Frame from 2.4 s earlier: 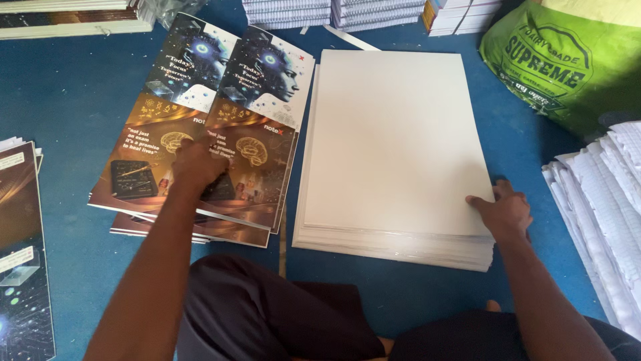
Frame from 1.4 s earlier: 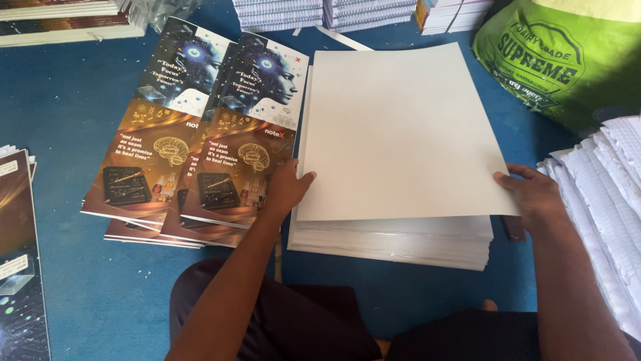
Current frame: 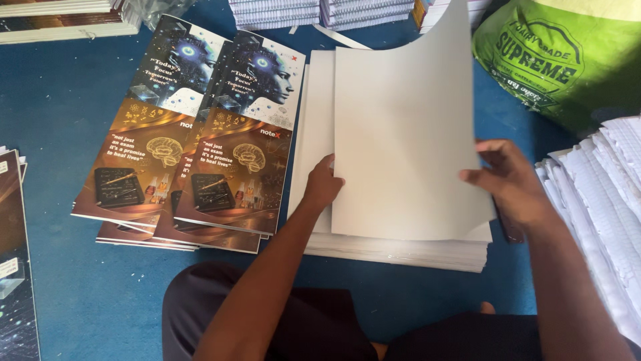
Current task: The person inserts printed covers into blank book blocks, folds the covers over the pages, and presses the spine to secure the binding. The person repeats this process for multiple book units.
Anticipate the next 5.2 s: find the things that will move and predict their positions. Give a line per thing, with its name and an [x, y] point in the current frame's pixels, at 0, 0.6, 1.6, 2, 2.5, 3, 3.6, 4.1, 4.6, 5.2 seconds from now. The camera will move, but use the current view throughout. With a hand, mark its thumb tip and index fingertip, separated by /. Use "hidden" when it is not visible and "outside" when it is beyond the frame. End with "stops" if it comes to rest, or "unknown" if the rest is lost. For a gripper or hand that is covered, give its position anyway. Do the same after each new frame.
printed notebook cover, white inside: [409, 142] [410, 132] [386, 132] [384, 133] [384, 138] stops
left hand: [340, 182]/[332, 155] [344, 183]/[336, 159] [364, 168]/[345, 170] [361, 167]/[341, 162] [346, 162]/[341, 161] [342, 164]/[336, 157] stops
right hand: [467, 175]/[477, 155] [371, 198]/[387, 172] [392, 161]/[398, 139] [393, 139]/[415, 115] [389, 147]/[413, 119] [386, 149]/[408, 119] stops

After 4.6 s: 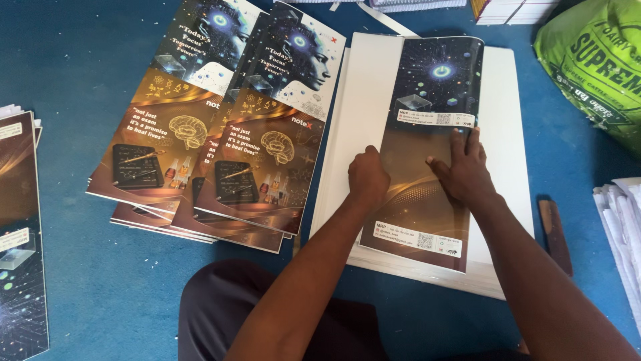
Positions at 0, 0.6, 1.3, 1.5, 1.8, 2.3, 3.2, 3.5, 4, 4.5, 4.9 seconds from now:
dark brown wooden creasing block: [556, 237] [556, 237] [556, 237] [556, 237] [556, 237] [556, 237] [556, 237] [556, 237] [566, 213] [465, 167] [475, 152]
left hand: [377, 172]/[374, 161] [377, 173]/[374, 162] [377, 172]/[375, 163] [377, 172]/[376, 164] [378, 172]/[377, 162] [409, 184]/[399, 158] [407, 194]/[403, 136] [405, 191]/[405, 138] [404, 191]/[408, 142] [405, 185]/[411, 139] [404, 194]/[419, 143]
right hand: [429, 161]/[457, 131] [428, 162]/[457, 130] [429, 162]/[456, 132] [429, 162]/[456, 132] [429, 162]/[458, 132] [427, 162]/[453, 132] [494, 166]/[502, 148] [546, 204]/[565, 198] [556, 220]/[571, 213] [476, 177]/[459, 153] [479, 166]/[469, 143]

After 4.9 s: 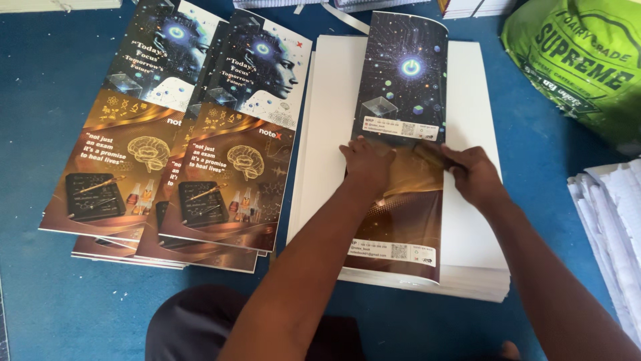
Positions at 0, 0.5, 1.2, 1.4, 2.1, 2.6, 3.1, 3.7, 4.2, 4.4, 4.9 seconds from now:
dark brown wooden creasing block: [444, 160] [454, 106] [456, 58] [455, 62] [458, 120] [451, 175] [447, 245] [454, 268] [546, 229] [547, 233] [547, 237]
left hand: [379, 203]/[392, 149] [383, 192]/[395, 146] [379, 198]/[390, 149] [382, 202]/[392, 148] [392, 186]/[396, 140] [389, 185]/[387, 137] [384, 197]/[384, 138] [383, 200]/[387, 140] [383, 200]/[385, 143] [383, 198]/[384, 155] [448, 219]/[411, 183]
right hand: [452, 170]/[441, 147] [460, 118]/[453, 94] [459, 69]/[460, 50] [458, 76]/[458, 55] [462, 132]/[456, 108] [455, 186]/[447, 162] [456, 252]/[440, 233] [467, 270]/[447, 249] [546, 232]/[557, 214] [538, 222]/[538, 206] [462, 205]/[430, 216]

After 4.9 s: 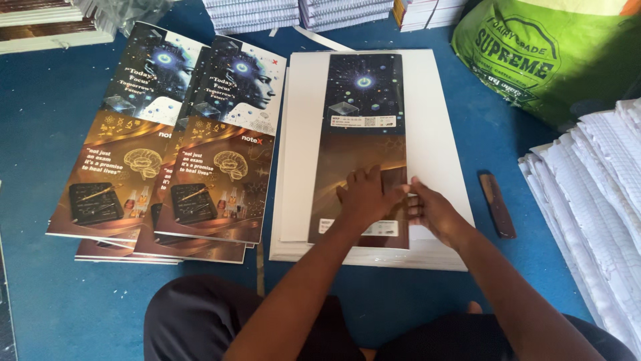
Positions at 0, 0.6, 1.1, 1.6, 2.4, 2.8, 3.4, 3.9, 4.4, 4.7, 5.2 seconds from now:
printed notebook cover, white inside: [363, 140] [325, 133] [242, 119] [214, 139] stops
left hand: [406, 192]/[374, 166] [349, 163]/[340, 153] [220, 140]/[216, 102] [180, 174]/[170, 144] [283, 195]/[271, 188] [290, 206]/[279, 203] [283, 202]/[282, 200] [294, 202]/[292, 206] [291, 195]/[293, 201] [296, 192]/[299, 197] [277, 192]/[311, 197]
right hand: [415, 177]/[393, 193] [426, 177]/[411, 191] [445, 201]/[471, 198] [446, 203]/[476, 195] [444, 195]/[473, 196] [453, 192]/[473, 190] [448, 197]/[469, 193] [445, 197]/[472, 188] [455, 194]/[474, 195] [456, 189]/[469, 187] [451, 196]/[486, 179]

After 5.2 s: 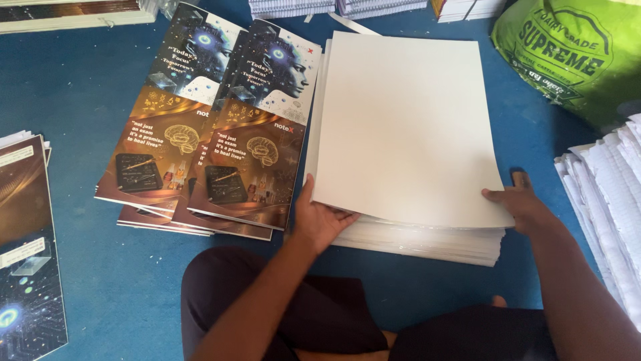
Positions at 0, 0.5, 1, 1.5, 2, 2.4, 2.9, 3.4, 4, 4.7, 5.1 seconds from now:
printed notebook cover, white inside: [410, 125] [408, 128] [403, 129] [404, 127] [401, 129] [398, 129] [400, 128] [401, 125] [410, 126] [424, 131] [420, 131]
left hand: [313, 174]/[342, 183] [355, 198]/[361, 201] [368, 203]/[378, 214] [380, 208]/[383, 215] [391, 217]/[394, 226] [399, 217]/[391, 236] [403, 214]/[405, 223] [399, 207]/[415, 214] [305, 170]/[314, 171] [337, 179]/[331, 163] [352, 180]/[345, 164]
right hand: [482, 191]/[520, 176] [481, 188]/[506, 186] [482, 189]/[493, 195] [480, 190]/[476, 200] [478, 193]/[489, 202] [475, 192]/[478, 201] [478, 192]/[484, 200] [478, 189]/[476, 195] [504, 179]/[519, 178] [518, 166]/[518, 142] [475, 156]/[488, 127]

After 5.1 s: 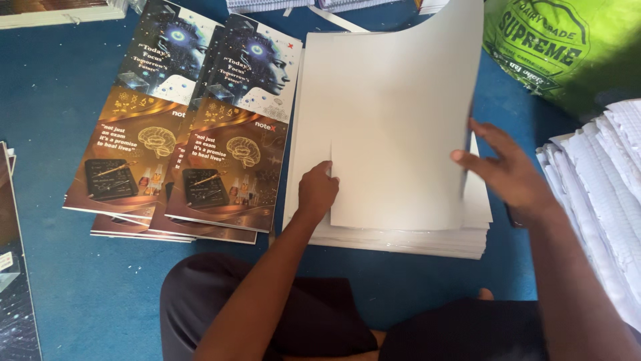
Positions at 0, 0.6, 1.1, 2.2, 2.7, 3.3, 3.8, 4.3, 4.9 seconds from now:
printed notebook cover, white inside: [406, 128] [407, 120] [394, 114] [387, 111] [385, 116] [383, 122] stops
left hand: [337, 180]/[330, 164] [337, 183]/[336, 172] [364, 149]/[357, 161] [360, 137]/[343, 141] [362, 147]/[342, 142] [347, 142]/[338, 139] stops
right hand: [459, 156]/[472, 125] [389, 185]/[385, 157] [375, 185]/[366, 161] [392, 120]/[415, 92] [399, 116]/[407, 93] [391, 123]/[407, 95] [388, 126]/[404, 98] stops

